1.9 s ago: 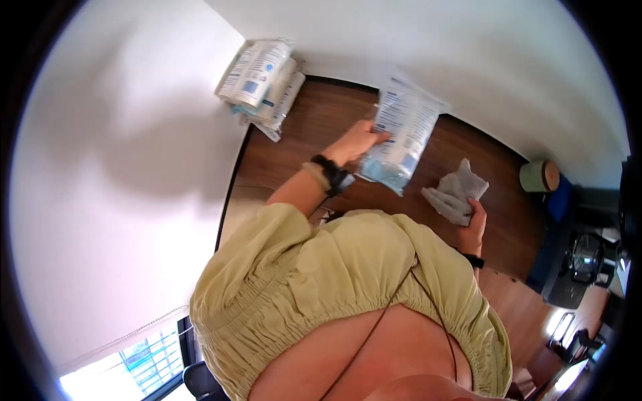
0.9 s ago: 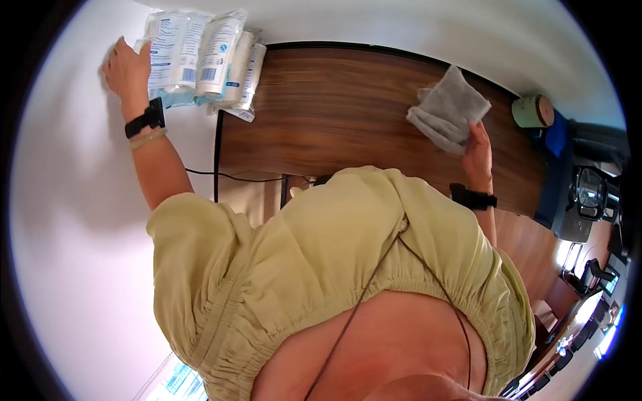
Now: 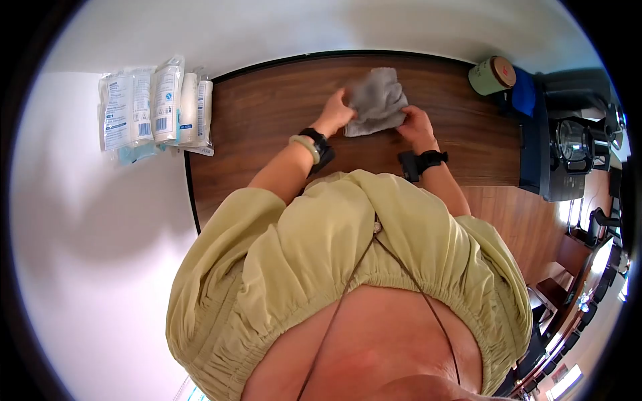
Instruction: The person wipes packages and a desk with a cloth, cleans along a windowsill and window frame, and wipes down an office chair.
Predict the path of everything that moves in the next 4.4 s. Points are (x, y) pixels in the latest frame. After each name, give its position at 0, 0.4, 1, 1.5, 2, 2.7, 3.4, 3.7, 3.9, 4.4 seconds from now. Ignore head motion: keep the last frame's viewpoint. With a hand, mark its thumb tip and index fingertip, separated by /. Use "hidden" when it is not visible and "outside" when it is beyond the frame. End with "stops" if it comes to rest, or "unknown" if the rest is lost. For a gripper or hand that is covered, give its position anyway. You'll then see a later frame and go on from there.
gray cleaning cloth: (375, 101) (394, 59) (353, 91) (242, 105) (253, 134) (449, 146) (258, 164) (214, 172) (203, 165) (212, 179)
left hand: (357, 113)/(355, 86) (341, 77)/(345, 56) (345, 121)/(346, 98) (252, 134)/(243, 116) (280, 167)/(263, 148) (426, 185)/(436, 164) (268, 203)/(267, 184) (224, 193)/(220, 185) (215, 187)/(208, 181) (233, 201)/(225, 190)
right hand: (401, 104)/(399, 102) (432, 95)/(431, 88) (361, 99)/(379, 81) (259, 110)/(257, 87) (272, 143)/(261, 126) (447, 165)/(463, 147) (281, 179)/(265, 160) (231, 183)/(219, 165) (214, 179)/(205, 159) (233, 187)/(216, 177)

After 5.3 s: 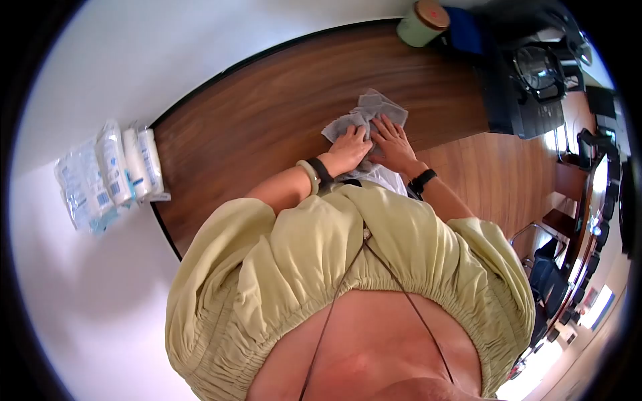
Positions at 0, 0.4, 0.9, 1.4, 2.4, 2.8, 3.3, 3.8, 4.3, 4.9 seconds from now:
gray cleaning cloth: (368, 117) (412, 102) (292, 97) (230, 147) (230, 147) (230, 147) (230, 147) (230, 147) (230, 147) (277, 115)
left hand: (359, 154)/(365, 147) (384, 122)/(398, 106) (292, 136)/(284, 115) (283, 136)/(262, 111) (278, 154)/(248, 123) (288, 187)/(267, 154) (297, 191)/(270, 186) (296, 194)/(270, 192) (287, 187)/(274, 181) (261, 142)/(249, 125)
right hand: (372, 158)/(370, 130) (411, 115)/(432, 96) (303, 101)/(308, 71) (247, 52)/(234, 62) (232, 44)/(217, 56) (229, 45)/(207, 59) (224, 52)/(195, 74) (218, 61)/(191, 84) (227, 54)/(197, 75) (259, 70)/(267, 62)

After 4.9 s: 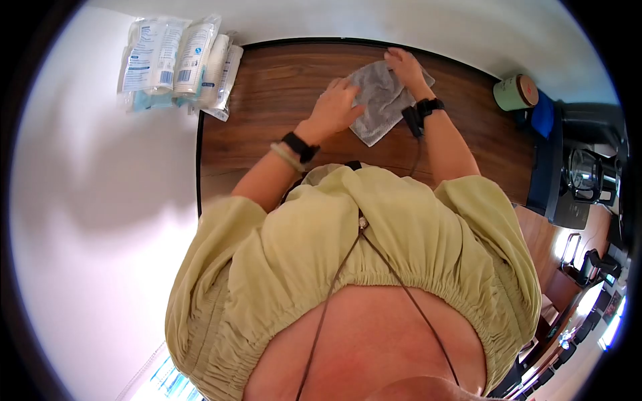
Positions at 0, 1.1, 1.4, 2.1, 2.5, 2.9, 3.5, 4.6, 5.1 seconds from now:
gray cleaning cloth: (378, 98) (266, 125) (270, 125) (185, 148) (201, 190) (218, 287) (214, 226) (233, 269) (236, 168)
left hand: (364, 110)/(360, 90) (263, 150)/(251, 138) (268, 149)/(264, 142) (189, 180)/(184, 176) (192, 226)/(189, 224) (214, 301)/(208, 297) (213, 250)/(204, 240) (228, 281)/(226, 273) (226, 195)/(227, 184)
right hand: (384, 53)/(388, 50) (274, 137)/(265, 114) (284, 139)/(275, 128) (198, 153)/(187, 142) (200, 200)/(200, 187) (205, 285)/(211, 282) (215, 220)/(215, 219) (231, 260)/(228, 263) (227, 170)/(236, 160)

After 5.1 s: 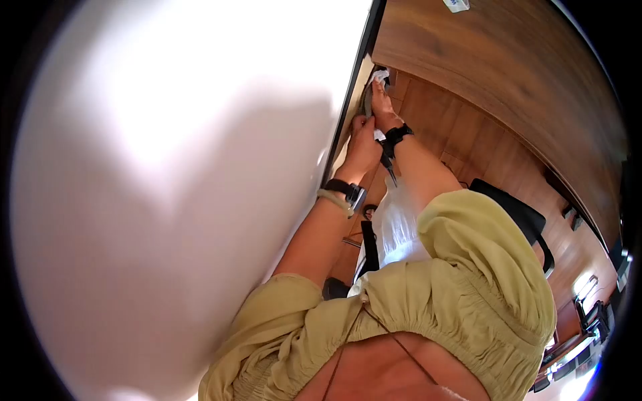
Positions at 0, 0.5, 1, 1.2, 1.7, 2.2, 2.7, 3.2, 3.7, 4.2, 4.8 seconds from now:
gray cleaning cloth: (374, 94) (343, 185) (319, 215) (324, 236) (308, 287) (315, 289) (318, 272) (302, 321) (280, 348) (225, 395) (184, 377)
left hand: (372, 137)/(373, 119) (345, 210)/(343, 203) (327, 258)/(324, 248) (331, 260)/(328, 256) (315, 306)/(312, 305) (325, 308)/(321, 302) (332, 302)/(327, 294) (329, 322)/(323, 307) (282, 352)/(286, 341) (239, 397)/(232, 391) (185, 368)/(179, 371)
right hand: (359, 93)/(370, 81) (329, 186)/(330, 184) (314, 198)/(310, 195) (322, 227)/(318, 214) (305, 273)/(301, 271) (310, 275)/(309, 274) (321, 250)/(315, 244) (301, 343)/(301, 331) (297, 361)/(291, 354) (308, 352)/(303, 342) (315, 340)/(312, 324)

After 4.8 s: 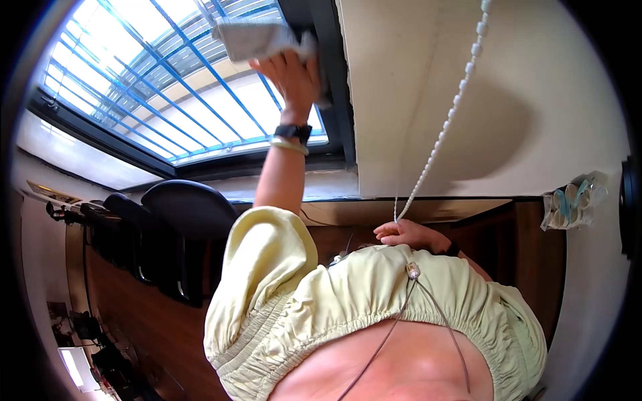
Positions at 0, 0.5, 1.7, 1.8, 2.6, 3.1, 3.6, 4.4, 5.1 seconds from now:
gray cleaning cloth: (267, 44) (244, 86) (131, 68) (136, 103) (194, 126) (307, 122) (282, 89) (355, 213) (434, 210)
left hand: (314, 56)/(289, 41) (294, 67)/(260, 75) (162, 58)/(136, 62) (159, 90)/(144, 100) (217, 129)/(205, 121) (302, 124)/(302, 126) (243, 86)/(255, 70) (350, 216)/(360, 215) (420, 221)/(416, 216)
right hand: (383, 242)/(377, 233) (384, 242)/(380, 234) (360, 230)/(358, 223) (355, 233)/(354, 226) (372, 236)/(371, 230) (375, 243)/(374, 238) (382, 243)/(380, 236) (375, 222)/(365, 229) (451, 216)/(449, 211)

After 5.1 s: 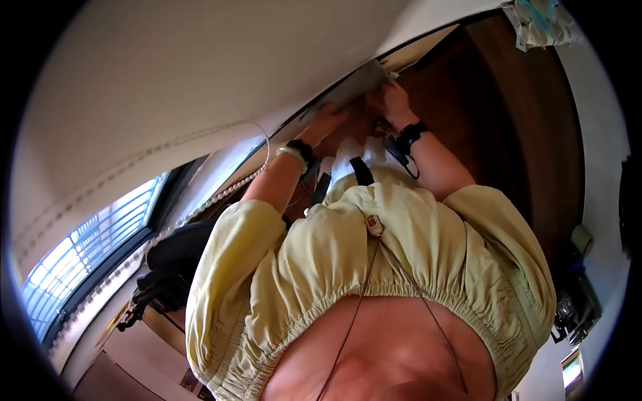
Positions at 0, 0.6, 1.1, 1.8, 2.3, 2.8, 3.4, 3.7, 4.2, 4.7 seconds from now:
gray cleaning cloth: (356, 88) (320, 114) (348, 97) (354, 100) (421, 61) (373, 65) (294, 121) (285, 133) (220, 190) (280, 138)
left hand: (346, 113)/(342, 106) (312, 138)/(310, 130) (339, 132)/(329, 106) (359, 126)/(364, 125) (364, 122)/(367, 121) (334, 134)/(337, 133) (280, 133)/(299, 144) (276, 137)/(280, 133) (214, 190)/(220, 177) (267, 141)/(261, 148)
right hand: (382, 83)/(377, 77) (324, 104)/(315, 100) (356, 88)/(354, 84) (364, 75)/(360, 75) (408, 61)/(414, 60) (372, 60)/(370, 60) (298, 107)/(291, 104) (290, 123)/(286, 124) (322, 102)/(324, 104) (304, 129)/(312, 129)

